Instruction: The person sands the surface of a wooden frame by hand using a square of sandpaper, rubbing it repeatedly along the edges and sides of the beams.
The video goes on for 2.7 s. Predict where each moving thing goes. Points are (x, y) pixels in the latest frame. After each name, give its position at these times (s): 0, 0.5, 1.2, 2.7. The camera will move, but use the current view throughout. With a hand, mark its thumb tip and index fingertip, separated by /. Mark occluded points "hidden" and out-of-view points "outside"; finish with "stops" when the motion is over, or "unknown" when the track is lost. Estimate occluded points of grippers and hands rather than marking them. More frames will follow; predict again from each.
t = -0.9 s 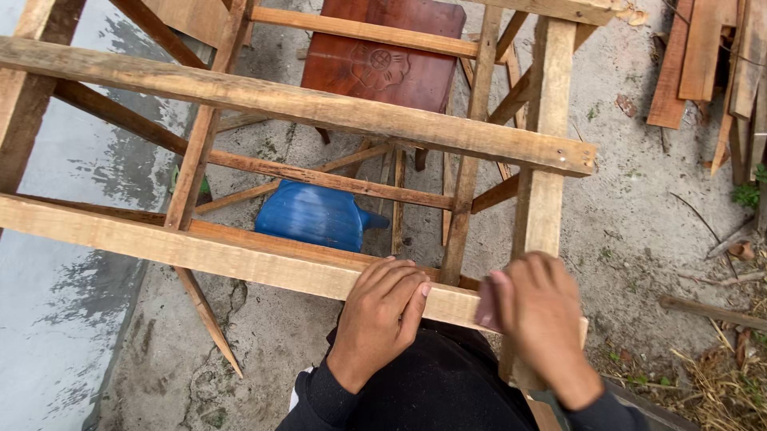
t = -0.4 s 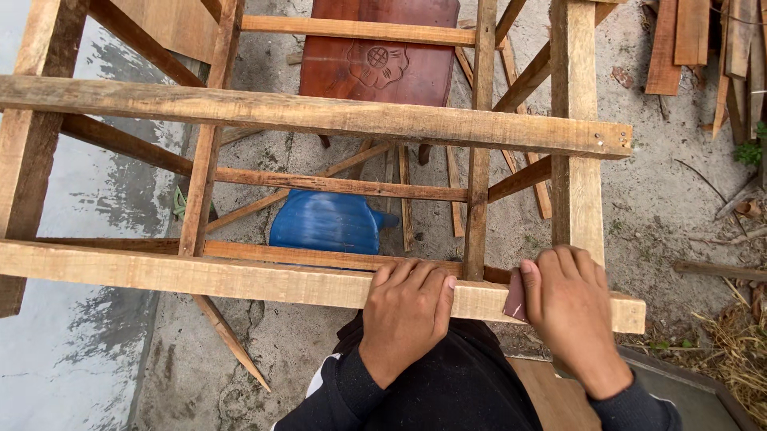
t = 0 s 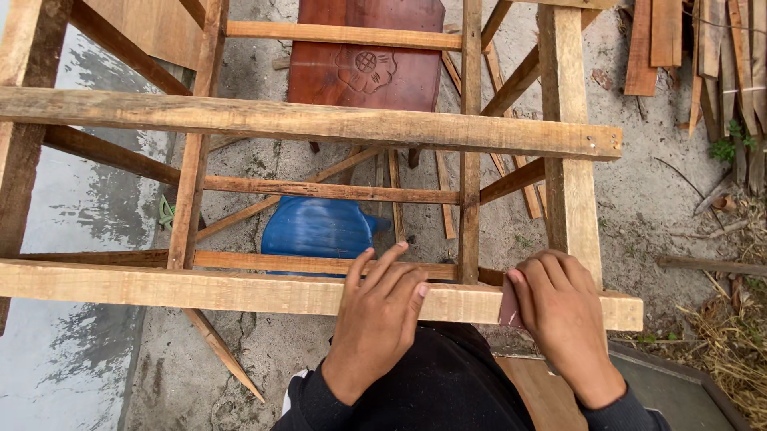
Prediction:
square of reddish-brown sandpaper: (511, 302) (452, 310) (424, 302) (324, 298)
left hand: (424, 287)/(423, 277) (395, 278)/(396, 273) (380, 273)/(385, 267) (248, 271)/(256, 269)
right hand: (507, 272)/(518, 271) (450, 274)/(456, 270) (427, 268)/(431, 262) (323, 261)/(343, 272)

